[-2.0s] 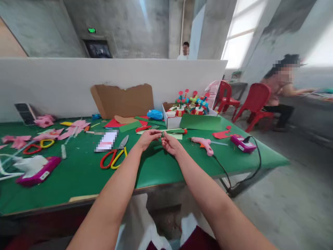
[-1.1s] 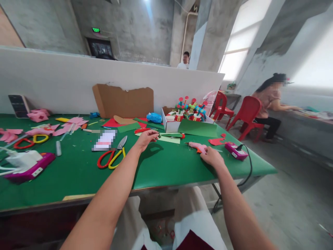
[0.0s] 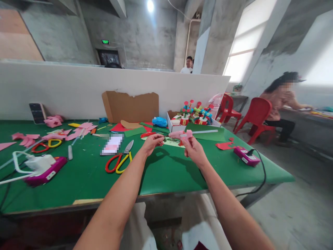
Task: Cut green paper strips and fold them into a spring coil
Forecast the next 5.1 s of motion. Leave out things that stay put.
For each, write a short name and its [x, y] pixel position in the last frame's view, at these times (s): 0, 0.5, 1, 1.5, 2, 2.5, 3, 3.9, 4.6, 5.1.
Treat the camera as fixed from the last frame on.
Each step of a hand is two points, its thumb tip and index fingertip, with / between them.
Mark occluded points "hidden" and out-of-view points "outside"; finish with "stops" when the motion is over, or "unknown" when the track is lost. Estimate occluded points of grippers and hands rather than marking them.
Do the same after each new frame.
pink hot glue gun: [183, 135] [182, 135] [182, 135] [182, 135] [182, 135] [182, 136] [180, 135] [202, 144] [202, 147] [203, 151]
right hand: [182, 140]/[183, 140] [182, 140]/[182, 140] [181, 140]/[181, 140] [181, 140]/[181, 141] [181, 140]/[182, 142] [181, 141]/[182, 140] [181, 142]/[182, 139] [198, 148]/[200, 149] [190, 144]/[192, 145] [164, 133]/[161, 138]

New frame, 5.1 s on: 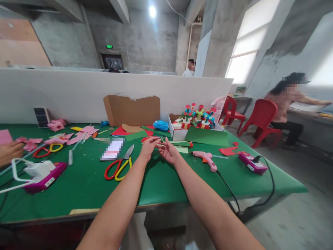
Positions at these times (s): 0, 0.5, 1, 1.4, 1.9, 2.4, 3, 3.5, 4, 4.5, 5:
green folded paper spring: [161, 141] [164, 140] [166, 142] [165, 143] [166, 143] [166, 143] [167, 144] [168, 143] [168, 141] [166, 142] [165, 143]
left hand: [162, 139]/[160, 138] [163, 139]/[162, 138] [166, 140]/[165, 141] [165, 141]/[164, 141] [162, 141]/[165, 141] [162, 143]/[167, 142] [161, 146]/[170, 141] [163, 148]/[171, 141] [163, 148]/[170, 139] [161, 148]/[170, 139] [164, 141]/[164, 140]
right hand: [165, 137]/[161, 143] [166, 138]/[164, 143] [167, 138]/[167, 143] [165, 141]/[165, 143] [166, 140]/[167, 143] [166, 139]/[167, 143] [168, 137]/[169, 143] [170, 139]/[171, 142] [167, 140]/[170, 139] [167, 139]/[169, 139] [164, 140]/[165, 141]

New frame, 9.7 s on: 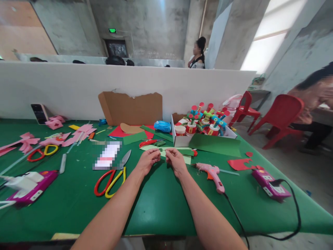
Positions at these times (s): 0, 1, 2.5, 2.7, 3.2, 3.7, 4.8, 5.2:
green folded paper spring: [161, 151] [162, 154] [163, 154] [162, 154] [164, 154] stops
left hand: [162, 151]/[159, 150] [165, 152]/[162, 155] [162, 152]/[162, 153] [161, 152]/[160, 155] [163, 152]/[163, 155] [162, 154]/[163, 155] [160, 152]/[155, 159] [155, 154]/[156, 156]

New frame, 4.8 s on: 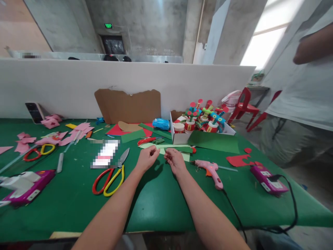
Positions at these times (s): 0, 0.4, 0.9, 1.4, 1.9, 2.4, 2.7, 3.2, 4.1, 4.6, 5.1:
green folded paper spring: [165, 153] [165, 152] [162, 151] [163, 151] [162, 152] [163, 152] [162, 151] [163, 152] [160, 149] stops
left hand: [159, 149]/[154, 156] [153, 152]/[155, 154] [162, 149]/[158, 156] [152, 154]/[152, 158] [162, 150]/[161, 152] [151, 151]/[152, 156] [159, 149]/[161, 150] [160, 151]/[161, 155] [162, 154]/[164, 145] [161, 151]/[161, 148] [160, 151]/[162, 147]

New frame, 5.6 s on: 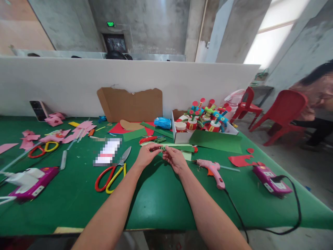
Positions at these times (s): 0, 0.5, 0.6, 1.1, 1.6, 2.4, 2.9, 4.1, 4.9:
green folded paper spring: [162, 148] [155, 143] [155, 144] [160, 141] [160, 141] hidden hidden hidden hidden
light green paper strip: [179, 144] [179, 144] [179, 144] [179, 144] [179, 144] [178, 144] [172, 134] [170, 143] [167, 141]
left hand: [162, 149]/[163, 147] [155, 144]/[155, 143] [154, 145]/[154, 143] [160, 140]/[160, 143] [154, 145]/[162, 144] [167, 143]/[168, 145] [160, 141]/[157, 142] [152, 143]/[149, 147] [149, 141]/[148, 145]
right hand: [163, 145]/[164, 150] [160, 147]/[161, 153] [157, 150]/[158, 156] [158, 152]/[157, 157] [150, 161]/[150, 167] [153, 154]/[152, 161] [164, 145]/[163, 148] [181, 138]/[180, 144] [185, 137]/[182, 141]

